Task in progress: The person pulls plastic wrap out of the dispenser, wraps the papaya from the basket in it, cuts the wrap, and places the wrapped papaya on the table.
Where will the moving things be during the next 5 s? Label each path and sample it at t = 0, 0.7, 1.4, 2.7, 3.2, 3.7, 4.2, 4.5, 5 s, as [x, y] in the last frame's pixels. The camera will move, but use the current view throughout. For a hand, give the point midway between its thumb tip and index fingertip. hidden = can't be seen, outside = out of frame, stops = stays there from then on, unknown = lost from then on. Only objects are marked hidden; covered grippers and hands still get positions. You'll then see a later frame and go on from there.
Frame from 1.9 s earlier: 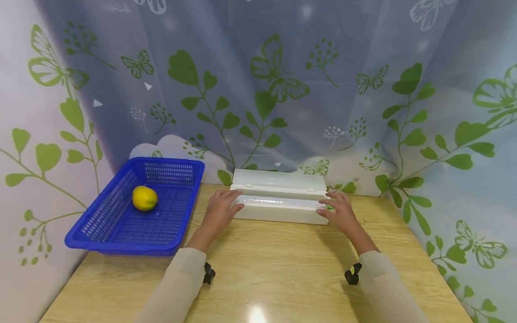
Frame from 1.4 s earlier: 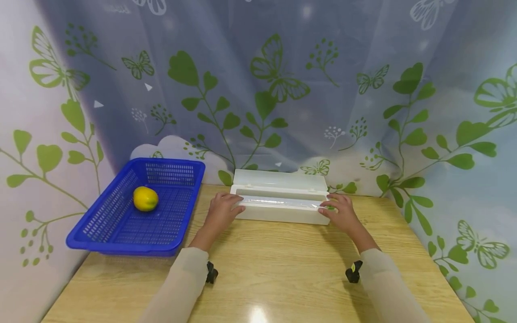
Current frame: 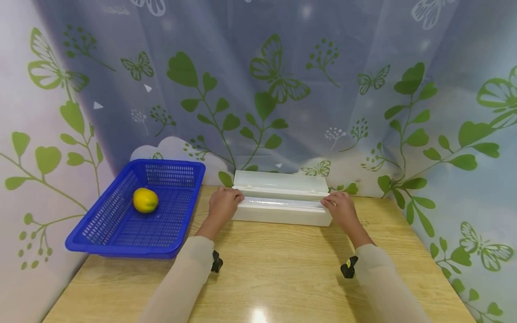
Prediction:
clear plastic wrap sheet: [282, 204] [283, 199] [283, 193] [283, 184] [284, 180] [284, 176] [285, 171] [285, 169] [285, 165]
left hand: [244, 196] [245, 186] [243, 178] [243, 163] [243, 154] [243, 147] [241, 138] [240, 134] [239, 124]
right hand: [319, 199] [319, 194] [321, 187] [327, 172] [330, 165] [331, 157] [332, 150] [333, 144] [334, 135]

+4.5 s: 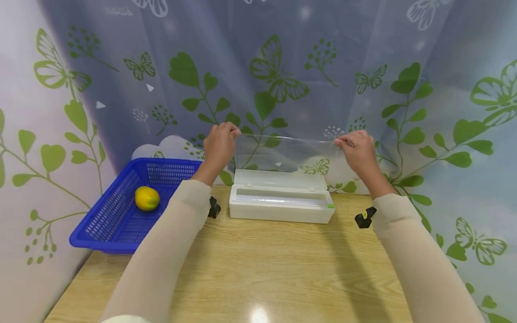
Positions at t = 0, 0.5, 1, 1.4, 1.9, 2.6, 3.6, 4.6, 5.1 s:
clear plastic wrap sheet: [284, 167] [285, 163] [285, 158] [286, 158] [287, 169] [287, 213] [283, 246] [283, 253] [282, 255]
left hand: [240, 133] [239, 123] [239, 115] [238, 113] [235, 136] [226, 222] [229, 285] [234, 291] [233, 294]
right hand: [331, 143] [333, 133] [335, 125] [338, 124] [351, 150] [361, 226] [342, 283] [335, 284] [333, 287]

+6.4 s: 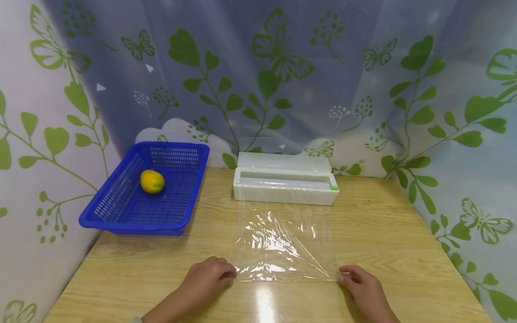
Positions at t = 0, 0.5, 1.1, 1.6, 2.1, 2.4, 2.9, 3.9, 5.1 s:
left hand: [236, 273] [234, 265] [217, 218] [185, 170] [171, 155] [166, 149] [157, 143] [154, 159] [166, 169]

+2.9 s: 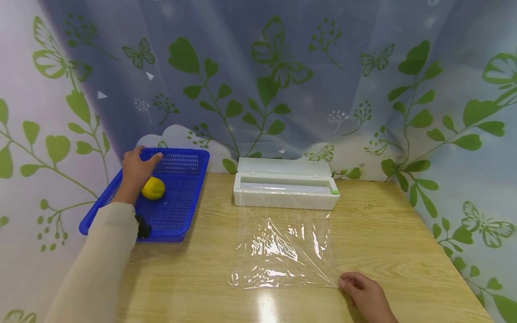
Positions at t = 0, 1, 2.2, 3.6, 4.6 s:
yellow papaya: [153, 188] [153, 188] [157, 183] [181, 155] [259, 205]
left hand: [157, 149] [155, 164] [166, 174] [192, 150] [266, 202]

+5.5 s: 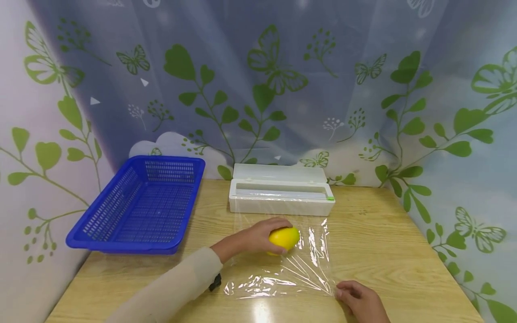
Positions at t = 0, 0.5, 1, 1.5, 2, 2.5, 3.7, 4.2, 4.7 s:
yellow papaya: [284, 239] [286, 244] [288, 247] [289, 250] [285, 251] stops
clear plastic wrap sheet: [280, 256] [281, 259] [283, 260] [282, 260] [282, 252] [281, 251] [282, 251] [282, 242] [281, 236]
left hand: [288, 235] [290, 240] [291, 243] [292, 244] [276, 239] [246, 267] [233, 286] [230, 270] [233, 250]
right hand: [332, 283] [332, 283] [332, 283] [332, 283] [332, 283] [332, 283] [334, 284] [334, 268] [332, 250]

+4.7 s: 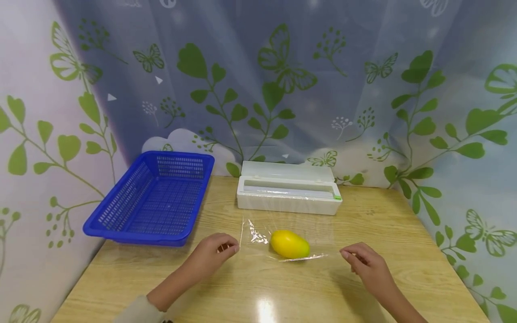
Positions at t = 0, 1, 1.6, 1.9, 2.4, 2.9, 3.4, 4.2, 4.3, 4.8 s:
yellow papaya: [290, 245] [294, 236] [293, 231] [292, 227] [292, 224] [293, 224] [293, 223] [292, 228] stops
clear plastic wrap sheet: [288, 232] [288, 223] [288, 219] [288, 218] [288, 217] [288, 217] [287, 217] [288, 221] stops
left hand: [240, 244] [245, 212] [247, 203] [246, 205] [246, 205] [247, 207] [245, 207] [247, 204] [246, 203] [262, 219]
right hand: [338, 248] [329, 213] [326, 209] [326, 212] [325, 213] [325, 215] [325, 216] [327, 212] [330, 211] [319, 220]

